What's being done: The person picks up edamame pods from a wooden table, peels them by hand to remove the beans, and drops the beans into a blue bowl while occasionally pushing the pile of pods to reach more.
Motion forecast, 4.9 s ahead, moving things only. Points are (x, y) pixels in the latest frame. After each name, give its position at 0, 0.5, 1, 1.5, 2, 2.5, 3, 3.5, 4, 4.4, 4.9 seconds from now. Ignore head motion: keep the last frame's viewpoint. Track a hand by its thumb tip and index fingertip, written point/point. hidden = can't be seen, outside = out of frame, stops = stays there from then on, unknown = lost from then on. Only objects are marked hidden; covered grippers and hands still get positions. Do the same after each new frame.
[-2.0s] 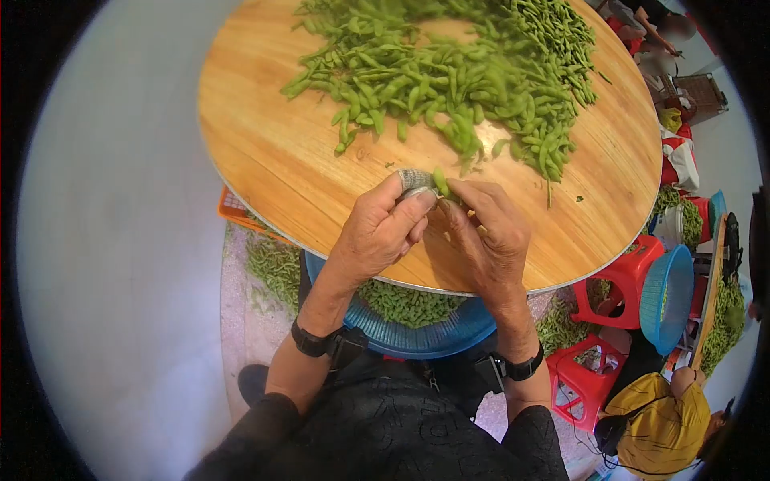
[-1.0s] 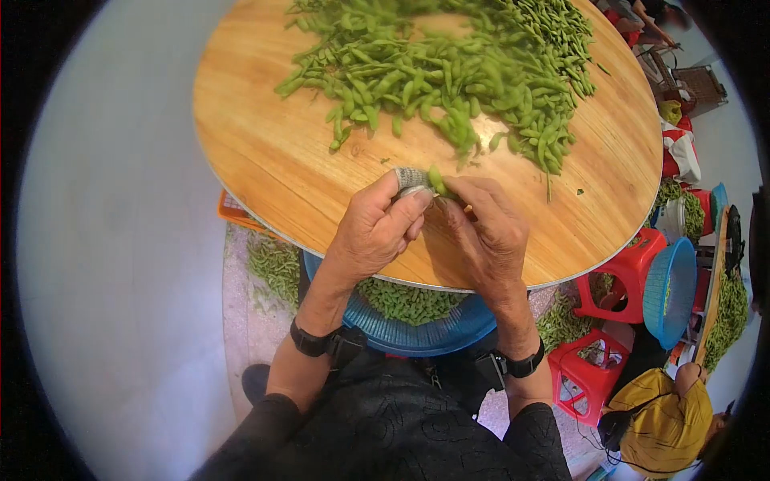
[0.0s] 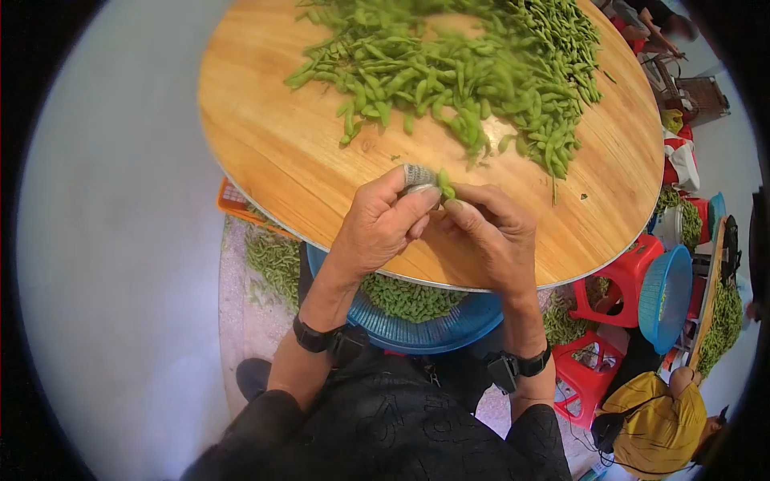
green edamame pod: (445, 185) (446, 189) (450, 204) (448, 191) (441, 200) (447, 184) (442, 179) (436, 190) (284, 240) hidden hidden
left hand: (431, 192)/(436, 200) (431, 199)/(429, 208) (431, 199)/(433, 210) (437, 196)/(438, 202) (429, 201)/(433, 211) (436, 192)/(437, 205) (428, 181)/(429, 194) (419, 184)/(422, 192) (267, 241)/(278, 231) (230, 253)/(231, 263) (239, 231)/(248, 222)
right hand: (453, 210)/(448, 190) (454, 203)/(444, 201) (462, 202)/(444, 211) (459, 197)/(447, 184) (453, 197)/(441, 189) (453, 189)/(441, 185) (446, 186)/(437, 201) (469, 217)/(449, 201) (436, 316)/(417, 294) (532, 179)/(525, 168) (494, 121)/(501, 112)

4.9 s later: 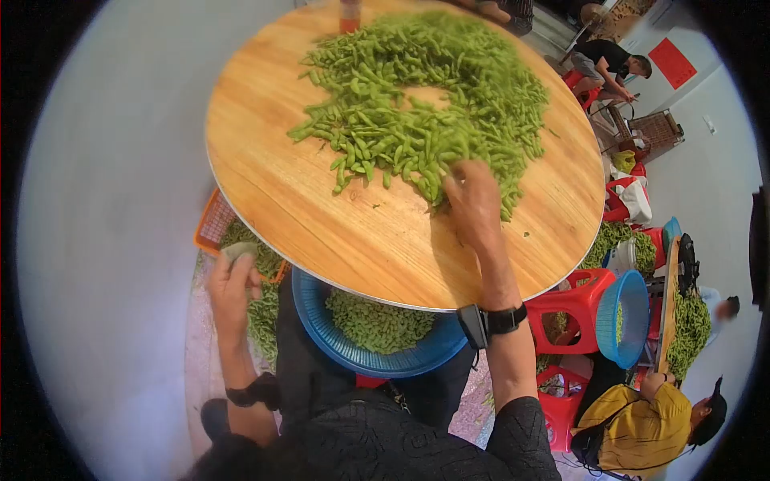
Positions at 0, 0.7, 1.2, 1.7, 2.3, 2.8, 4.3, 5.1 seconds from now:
left hand: (247, 253)/(253, 247) (395, 246)/(398, 249) stops
right hand: (453, 178)/(458, 171) (409, 257)/(413, 243) (410, 257)/(415, 243) (410, 257)/(415, 239) (410, 258)/(414, 239) (413, 257)/(410, 240) (408, 256)/(403, 241) (417, 246)/(405, 242)

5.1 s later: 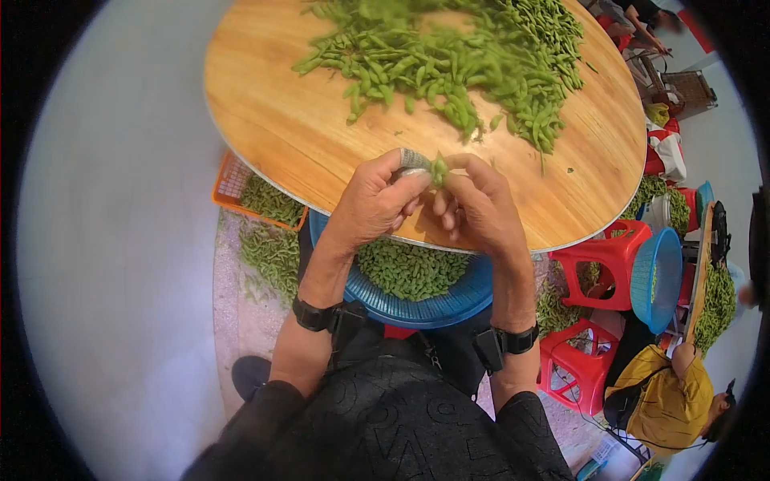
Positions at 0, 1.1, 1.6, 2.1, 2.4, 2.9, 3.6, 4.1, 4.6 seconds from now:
green edamame pod: (438, 171) (435, 164) (313, 202) hidden hidden hidden hidden hidden hidden
green edamame pod: hidden hidden hidden hidden hidden hidden (426, 129) (416, 162) (415, 165)
left hand: (426, 177)/(427, 183) (424, 170)/(425, 177) (308, 206)/(314, 197) (240, 246)/(242, 254) (238, 239)/(239, 250) (246, 212)/(252, 204) (365, 168)/(376, 166) (403, 168)/(408, 175) (402, 169)/(408, 175)
right hand: (449, 176)/(434, 172) (441, 168)/(434, 189) (462, 251)/(433, 227) (483, 227)/(471, 212) (482, 121)/(483, 109) (440, 99)/(451, 91) (430, 150)/(435, 138) (427, 185)/(429, 162) (429, 187)/(428, 166)

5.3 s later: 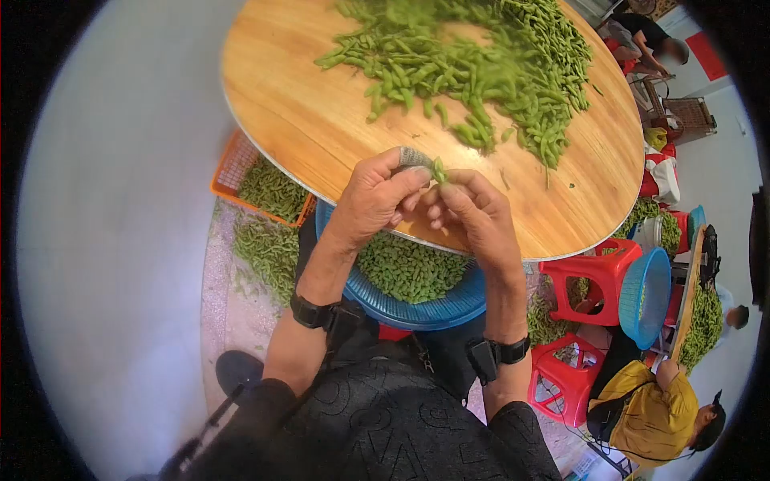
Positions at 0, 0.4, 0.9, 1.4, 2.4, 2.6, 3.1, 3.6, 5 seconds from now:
green edamame pod: (438, 172) (439, 177) (440, 169) (438, 169) (438, 170) (434, 168) (274, 190) hidden hidden
left hand: (423, 170)/(427, 178) (421, 173)/(425, 181) (426, 171)/(429, 176) (429, 173)/(430, 183) (425, 168)/(430, 175) (421, 165)/(426, 172) (258, 197)/(263, 186) (240, 222)/(237, 229) (426, 176)/(431, 181)
right hand: (449, 187)/(439, 177) (456, 182)/(438, 181) (440, 174)/(437, 167) (443, 166)/(431, 170) (444, 167)/(439, 183) (447, 178)/(437, 194) (462, 233)/(428, 238) (446, 263)/(424, 243) (456, 183)/(462, 176)

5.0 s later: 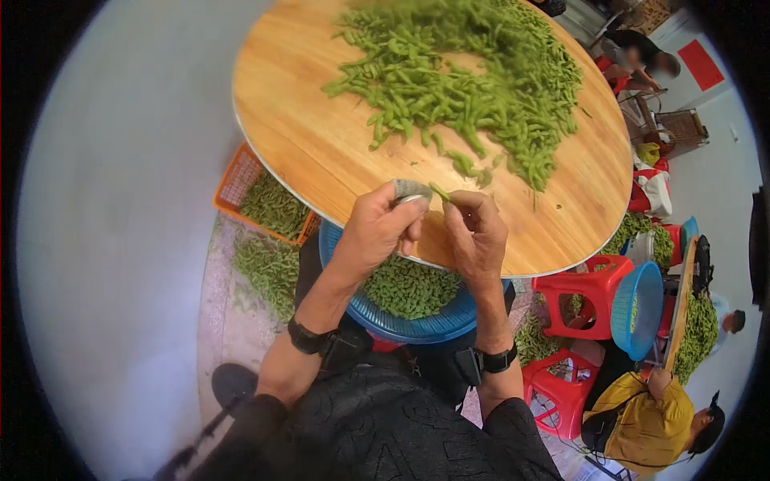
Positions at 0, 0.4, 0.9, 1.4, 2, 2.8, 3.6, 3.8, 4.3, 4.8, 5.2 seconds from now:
green edamame pod: (440, 192) (450, 196) (461, 194) (457, 196) (463, 198) (459, 207) (453, 219) (451, 213) (380, 219) hidden hidden
left hand: (423, 202)/(427, 206) (442, 201)/(444, 208) (451, 197)/(452, 205) (449, 196)/(452, 202) (454, 200)/(453, 210) (445, 206)/(448, 213) (444, 213)/(447, 222) (446, 216)/(446, 226) (367, 218)/(373, 220) (260, 258)/(260, 263) (279, 242)/(280, 237)
right hand: (449, 207)/(455, 200) (456, 215)/(462, 202) (466, 213)/(472, 200) (462, 216)/(467, 204) (468, 213)/(461, 198) (472, 200)/(460, 213) (463, 211)/(452, 213) (455, 212)/(447, 212) (460, 258)/(444, 246) (482, 225)/(477, 215) (470, 177)/(475, 173)

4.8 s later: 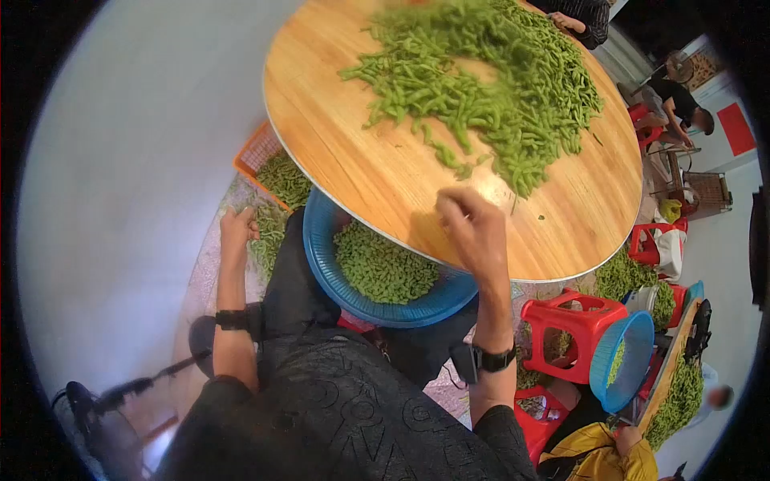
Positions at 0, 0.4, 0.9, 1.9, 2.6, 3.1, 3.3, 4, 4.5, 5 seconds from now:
green edamame pod: (445, 154) (444, 152) (437, 177) (427, 190) (429, 190) (422, 197) (422, 198) (415, 202) (400, 232) (388, 241)
left hand: (252, 208)/(251, 212) (264, 188)/(267, 186) (414, 179)/(418, 178) (416, 192)/(414, 196) (418, 193)/(419, 195) (413, 201)/(413, 206) (413, 202)/(413, 207) (403, 209)/(401, 210) (379, 243)/(388, 231) (365, 250)/(371, 236)
right hand: (442, 206)/(442, 197) (446, 165)/(453, 162) (440, 187)/(432, 187) (435, 202)/(434, 199) (435, 199)/(427, 194) (434, 202)/(422, 201) (433, 201)/(421, 201) (422, 209)/(418, 208) (401, 239)/(402, 229) (394, 252)/(392, 240)

